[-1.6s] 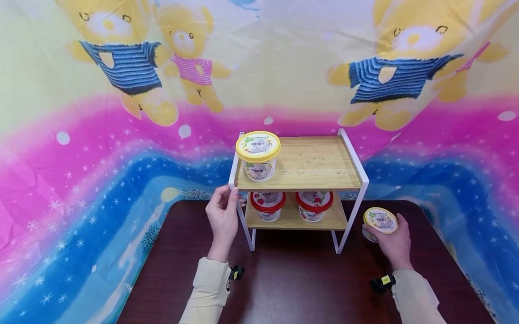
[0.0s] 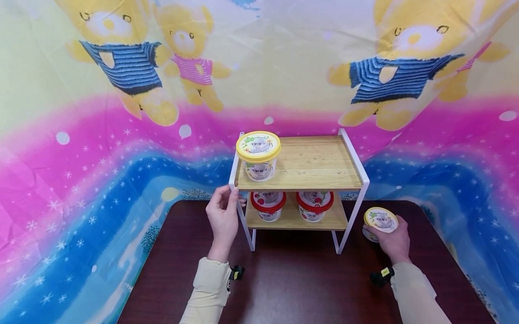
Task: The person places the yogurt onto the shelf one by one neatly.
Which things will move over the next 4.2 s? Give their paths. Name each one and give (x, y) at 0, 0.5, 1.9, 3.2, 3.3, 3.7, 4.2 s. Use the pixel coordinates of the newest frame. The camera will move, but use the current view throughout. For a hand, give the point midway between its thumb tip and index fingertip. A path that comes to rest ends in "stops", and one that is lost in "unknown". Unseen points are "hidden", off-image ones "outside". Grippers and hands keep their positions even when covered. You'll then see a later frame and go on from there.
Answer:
yogurt cup with yellow lid: (379, 224) (379, 225) (395, 194) (405, 159) (401, 158) (394, 158) (381, 153)
right hand: (390, 221) (390, 222) (405, 187) (415, 151) (411, 150) (403, 149) (388, 144)

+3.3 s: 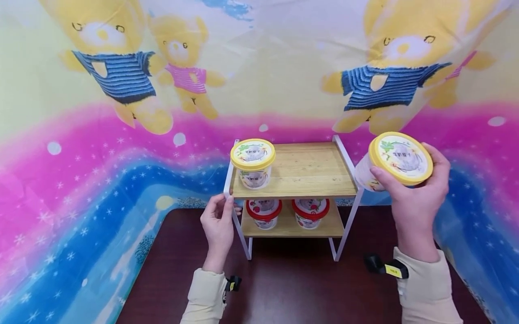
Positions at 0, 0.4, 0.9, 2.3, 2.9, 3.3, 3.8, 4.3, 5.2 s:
yogurt cup with yellow lid: (394, 164) (387, 164) (374, 159) (332, 157) (321, 161) (319, 162) (313, 162) stops
right hand: (403, 156) (395, 155) (380, 150) (336, 149) (325, 154) (323, 151) (319, 150) (319, 149) (330, 162)

